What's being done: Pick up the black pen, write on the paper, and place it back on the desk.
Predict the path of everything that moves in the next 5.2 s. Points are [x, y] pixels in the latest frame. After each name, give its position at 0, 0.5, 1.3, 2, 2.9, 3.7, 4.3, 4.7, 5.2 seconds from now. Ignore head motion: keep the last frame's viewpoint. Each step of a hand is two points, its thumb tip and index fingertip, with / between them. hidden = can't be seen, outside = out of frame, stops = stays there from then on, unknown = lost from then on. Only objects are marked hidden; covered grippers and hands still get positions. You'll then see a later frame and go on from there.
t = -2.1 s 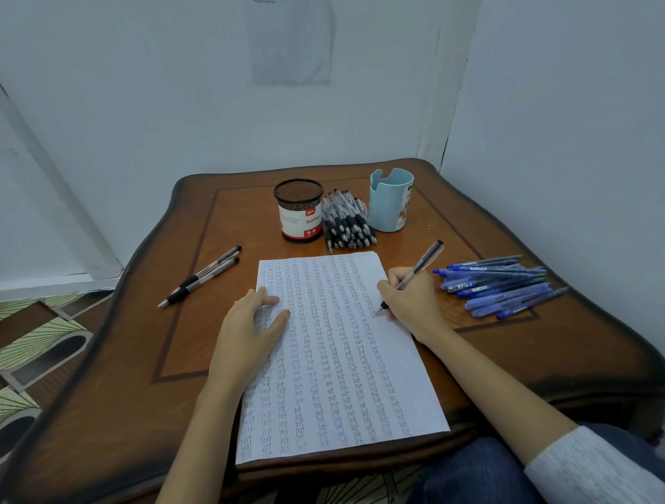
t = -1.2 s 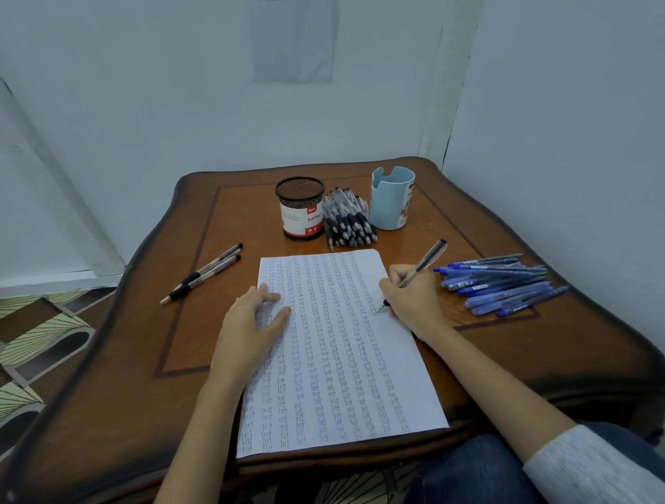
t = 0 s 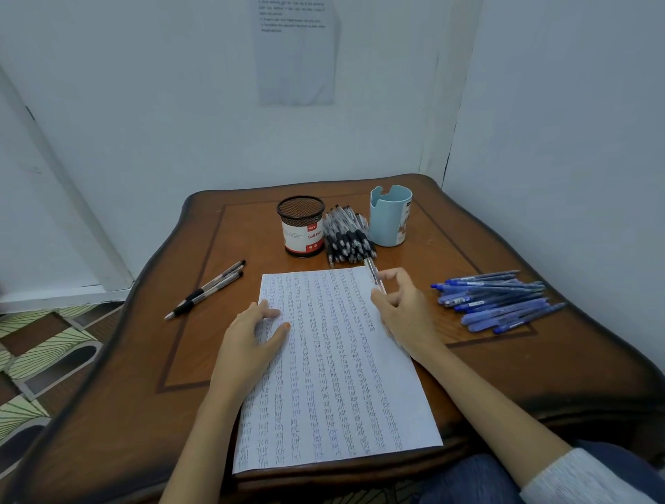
clear pen with black grip: [379, 285] [366, 254] [351, 225] hidden hidden hidden hidden hidden hidden
clear pen with black grip: [212, 284] [212, 284] [212, 284] [212, 284] [302, 248] [380, 292] [411, 288] [405, 292] [403, 292]
right hand: [373, 288]/[372, 281] [361, 258]/[364, 249] [352, 222]/[350, 218] [255, 261]/[240, 248] [319, 212]/[310, 219] [369, 239]/[351, 253] [370, 280]/[381, 306] [371, 295]/[387, 312] [374, 304]/[390, 313]

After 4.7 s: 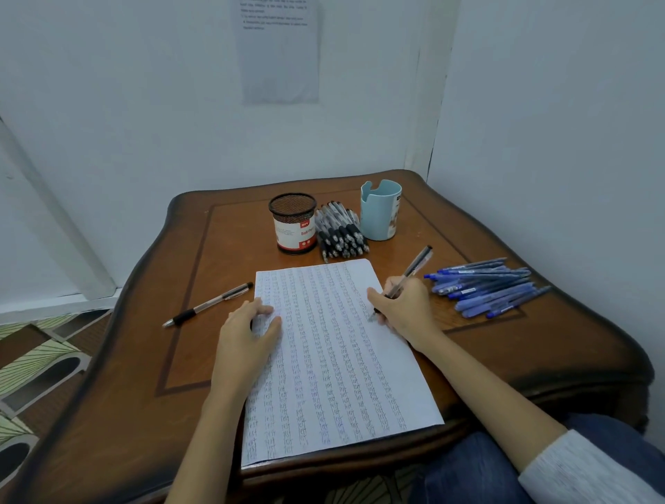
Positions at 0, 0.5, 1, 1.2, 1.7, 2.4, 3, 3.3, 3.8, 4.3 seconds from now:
clear pen with black grip: [402, 282] [400, 282] [400, 283] [403, 284] [402, 283] [409, 280] [392, 289] [386, 281] [343, 212] [336, 219]
right hand: [368, 288]/[384, 304] [370, 296]/[387, 304] [374, 297]/[389, 303] [376, 295]/[390, 304] [375, 298]/[387, 303] [404, 256]/[389, 267] [383, 268]/[380, 269] [380, 285]/[374, 267] [348, 225]/[354, 219] [337, 220]/[340, 214]

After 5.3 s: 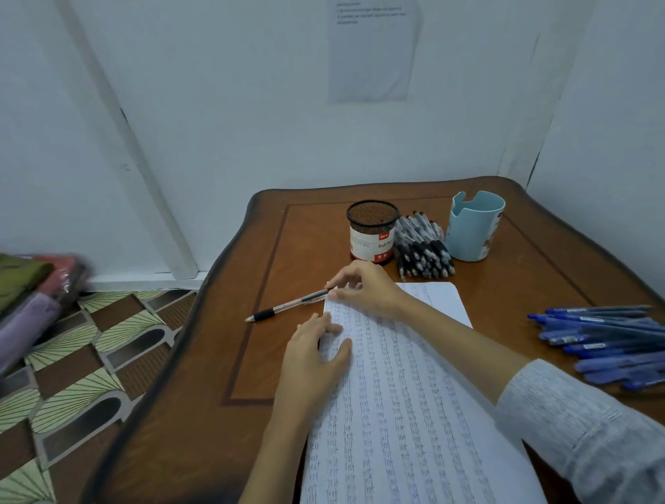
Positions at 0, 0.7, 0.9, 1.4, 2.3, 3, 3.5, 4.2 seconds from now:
clear pen with black grip: [290, 304] [459, 288] [498, 325] [525, 350] [519, 335] [512, 337] stops
right hand: [327, 292]/[325, 290] [469, 230]/[460, 231] [495, 267]/[487, 258] [522, 299]/[470, 312] [474, 322]/[492, 353] [468, 335]/[491, 355] stops

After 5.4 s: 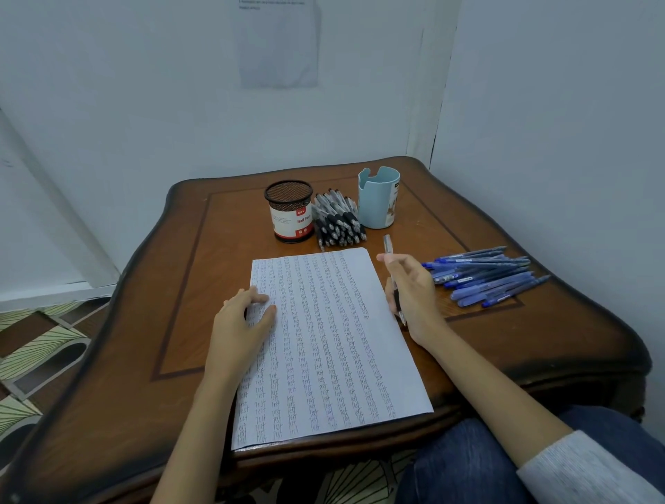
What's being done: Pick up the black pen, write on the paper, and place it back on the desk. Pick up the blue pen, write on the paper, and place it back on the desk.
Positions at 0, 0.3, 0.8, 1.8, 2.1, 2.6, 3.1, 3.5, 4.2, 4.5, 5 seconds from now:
clear pen with black grip: [395, 282] [391, 278] [368, 221] hidden hidden hidden hidden hidden hidden hidden hidden
blue ballpoint pen: hidden hidden hidden hidden hidden hidden hidden [474, 262] [458, 283] [468, 268] [445, 266]
left hand: [273, 308]/[272, 298] [273, 308]/[272, 298] [272, 306]/[270, 298] [273, 307]/[271, 294] [286, 313]/[285, 290] [327, 317]/[312, 308] [333, 324]/[339, 303] [350, 332]/[348, 304] [346, 331]/[343, 303] [348, 331]/[340, 303] [353, 323]/[341, 297]
right hand: [387, 254]/[376, 257] [390, 265]/[372, 261] [365, 227]/[362, 228] [349, 242]/[339, 241] [365, 315]/[362, 295] [392, 309]/[383, 294] [469, 251]/[453, 242] [463, 258]/[454, 251] [434, 251]/[434, 230] [445, 250]/[437, 236] [404, 258]/[417, 280]

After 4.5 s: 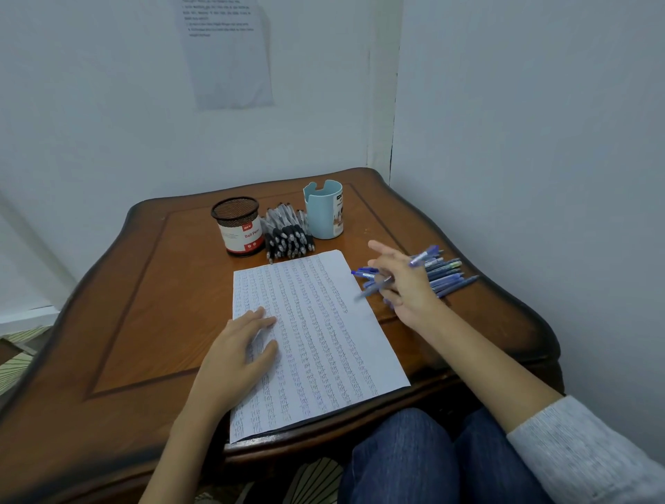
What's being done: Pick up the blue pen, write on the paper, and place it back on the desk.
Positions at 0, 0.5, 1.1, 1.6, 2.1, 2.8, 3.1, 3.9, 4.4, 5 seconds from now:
blue ballpoint pen: [396, 273] [371, 272] [359, 274] [354, 279] [356, 277] [359, 277] [358, 277] [360, 276] [349, 270] [343, 258]
right hand: [373, 258]/[368, 244] [335, 268]/[349, 287] [338, 285]/[351, 295] [333, 290]/[342, 297] [335, 292]/[344, 296] [337, 291]/[350, 296] [337, 289]/[349, 296] [353, 254]/[348, 258] [341, 253]/[347, 252] [333, 250]/[343, 250]

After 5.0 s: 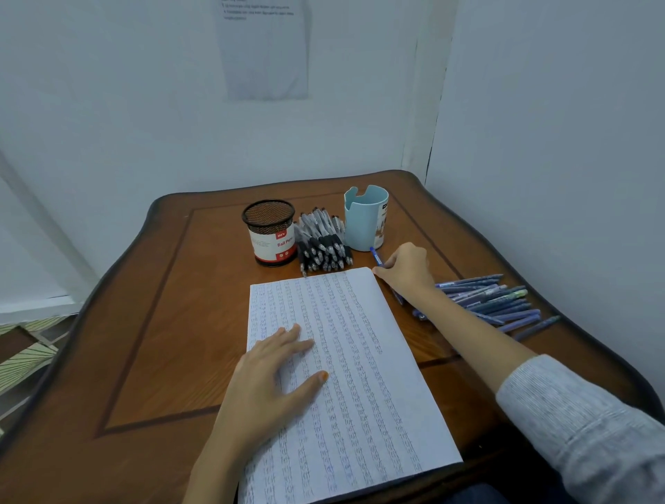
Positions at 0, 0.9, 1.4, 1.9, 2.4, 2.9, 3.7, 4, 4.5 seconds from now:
blue ballpoint pen: hidden [462, 289] [444, 258] [398, 293] [419, 304] [425, 307] [417, 310] [415, 312] [421, 309]
right hand: [374, 265]/[384, 265] [446, 278]/[437, 274] [426, 247]/[420, 244] [380, 273]/[366, 267] [403, 293]/[382, 313] [413, 280]/[395, 325] [386, 319]/[407, 332] stops

